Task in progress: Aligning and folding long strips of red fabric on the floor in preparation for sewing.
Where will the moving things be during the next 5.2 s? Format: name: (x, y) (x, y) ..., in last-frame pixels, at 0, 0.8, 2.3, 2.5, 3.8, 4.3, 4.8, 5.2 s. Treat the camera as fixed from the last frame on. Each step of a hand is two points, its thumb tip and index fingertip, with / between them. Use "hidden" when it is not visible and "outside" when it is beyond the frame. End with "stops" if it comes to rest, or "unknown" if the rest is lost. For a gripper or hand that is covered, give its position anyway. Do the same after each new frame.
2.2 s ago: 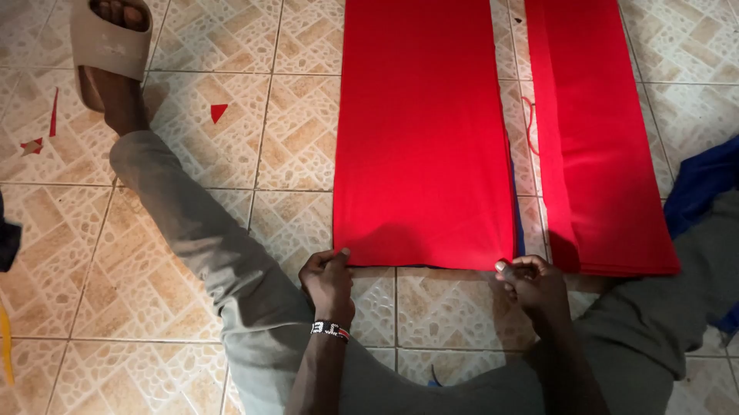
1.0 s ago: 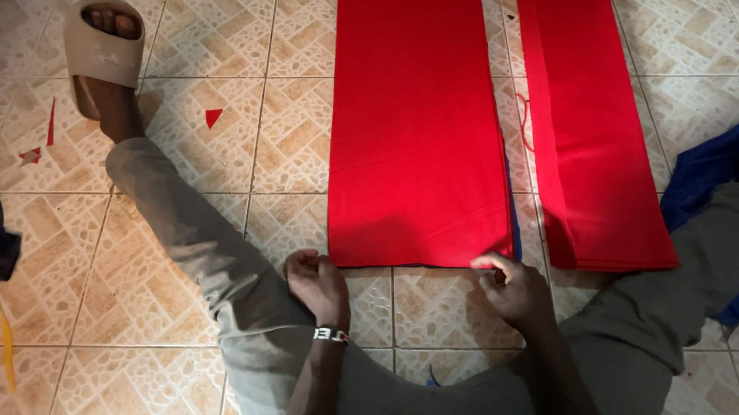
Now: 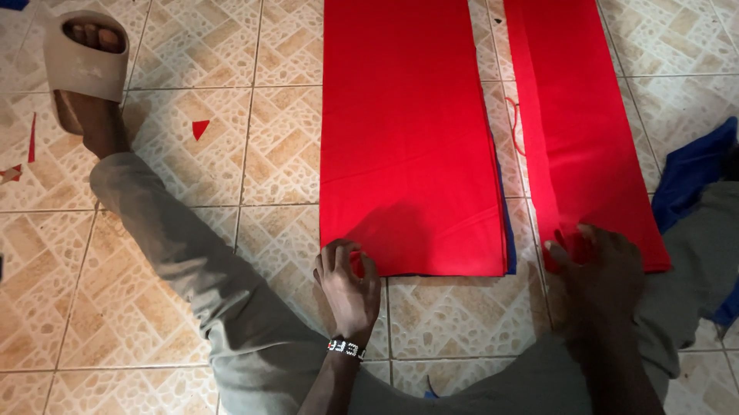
red fabric strip: (577, 134) (579, 137) (461, 113) (447, 118) (401, 129) stops
left hand: (368, 260)/(363, 248) (367, 261)/(362, 249) (449, 225)/(446, 241) (407, 237)/(399, 234) (326, 258)/(329, 264) stops
right hand: (551, 252)/(582, 229) (594, 237)/(603, 233) (449, 258)/(469, 262) (454, 258)/(482, 267) (503, 250)/(505, 260) (500, 251)/(502, 262) stops

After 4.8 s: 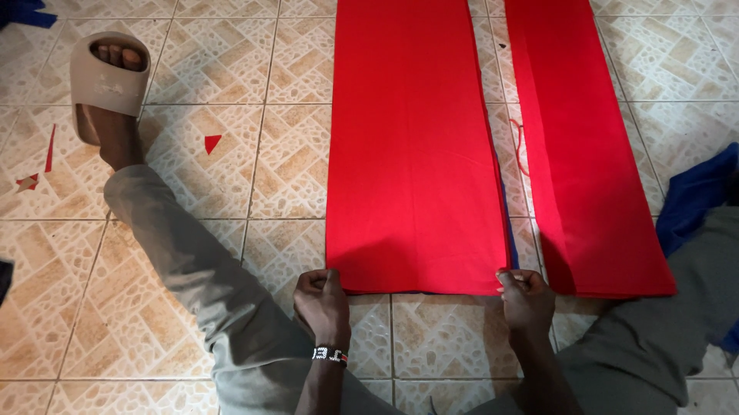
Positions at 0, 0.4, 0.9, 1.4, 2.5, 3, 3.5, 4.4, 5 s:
red fabric strip: (580, 148) (580, 148) (580, 148) (580, 148) (580, 148) (545, 141) (550, 120) (458, 126) (440, 126)
left hand: (332, 272)/(332, 279) (331, 273)/(330, 279) (331, 275)/(330, 279) (329, 279)/(328, 279) (385, 269)/(379, 247) (389, 272)/(384, 250) (395, 275)/(390, 252) (468, 214)/(437, 191) (439, 192)/(450, 217)
right hand: (504, 274)/(507, 277) (506, 276)/(507, 277) (508, 278)/(508, 275) (509, 282)/(505, 275) (571, 270)/(598, 264) (589, 264)/(600, 243) (600, 231)/(614, 238) (461, 257)/(469, 264) (495, 199)/(482, 223)

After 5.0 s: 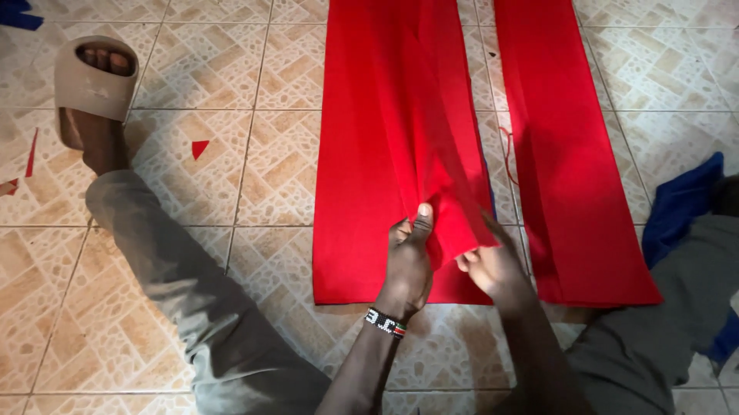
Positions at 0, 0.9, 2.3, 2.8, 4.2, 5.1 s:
red fabric strip: (430, 133) (394, 148) (401, 154) stops
left hand: (426, 200)/(437, 226) (341, 248)/(342, 271) (327, 266)/(329, 278) (325, 265)/(328, 279) (326, 274)/(327, 284) (319, 283)/(304, 276)
right hand: (484, 207)/(471, 231) (489, 199)/(470, 205) (504, 248)/(506, 256) (500, 249)/(502, 257) (481, 259)/(494, 265) (487, 278)/(502, 271)

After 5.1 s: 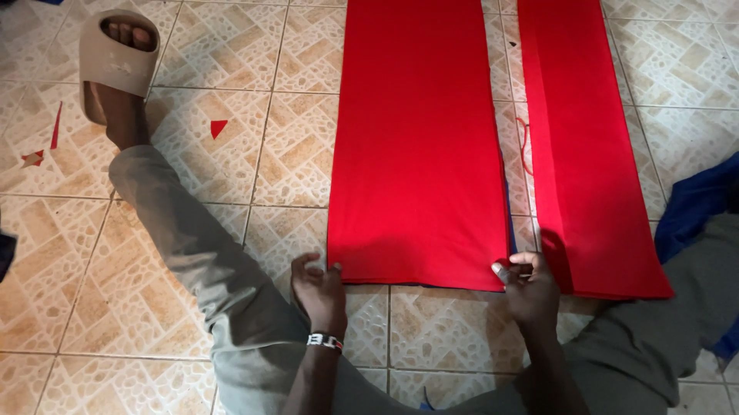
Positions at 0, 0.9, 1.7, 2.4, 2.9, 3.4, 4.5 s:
red fabric strip: (419, 143) (427, 140) (441, 135) stops
red fabric strip: (583, 150) (583, 150) (583, 150) (583, 150) (589, 151) (586, 150) (484, 133)
left hand: (334, 264)/(319, 257) (377, 257)/(374, 227) (447, 299)/(442, 261) (442, 295)/(447, 269) (440, 294)/(446, 269) (438, 295)/(445, 270) (452, 276)/(451, 250)
right hand: (499, 267)/(513, 261) (506, 268)/(500, 254) (469, 258)/(472, 237) (549, 261)/(574, 235) (588, 268)/(598, 268) (599, 268)/(611, 257) (502, 258)/(519, 243)

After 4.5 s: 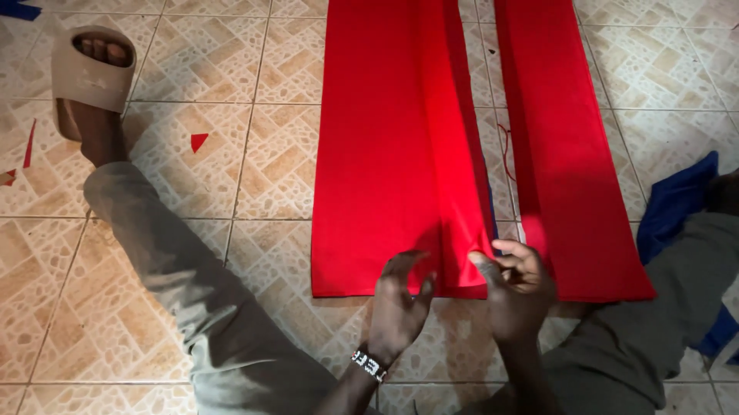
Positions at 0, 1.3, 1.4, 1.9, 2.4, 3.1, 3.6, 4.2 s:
red fabric strip: (460, 138) (396, 142) (394, 142) (389, 143) (389, 143) (389, 144) (397, 145) (397, 145)
left hand: (430, 281)/(428, 254) (326, 257)/(326, 268) (323, 259)/(324, 268) (315, 260)/(315, 264) (313, 262)/(315, 267) (306, 270)/(309, 264) (308, 267)/(312, 268) (311, 267)/(312, 266)
right hand: (478, 262)/(495, 246) (488, 264)/(488, 262) (486, 265)/(485, 263) (476, 269)/(475, 266) (475, 271)/(473, 267) (475, 272)/(475, 269) (539, 273)/(560, 257) (566, 269)/(577, 273)

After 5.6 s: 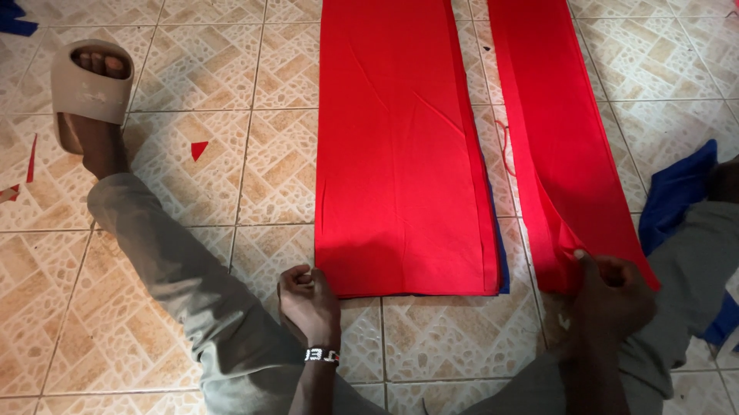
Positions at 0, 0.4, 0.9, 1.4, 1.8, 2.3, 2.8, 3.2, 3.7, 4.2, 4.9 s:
red fabric strip: (561, 145) (563, 147) (563, 147) (564, 147) (563, 147) (562, 148) (564, 148) (565, 148) (563, 148) (562, 150) (550, 131)
left hand: (316, 274)/(308, 270) (389, 275)/(384, 252) (443, 290)/(440, 280) (440, 292)/(439, 282) (441, 293)/(441, 285) (462, 313)/(460, 300) (493, 353)/(489, 322) (495, 381)/(500, 336) (483, 336)/(479, 327) (430, 306)/(442, 305) (465, 313)/(474, 313)

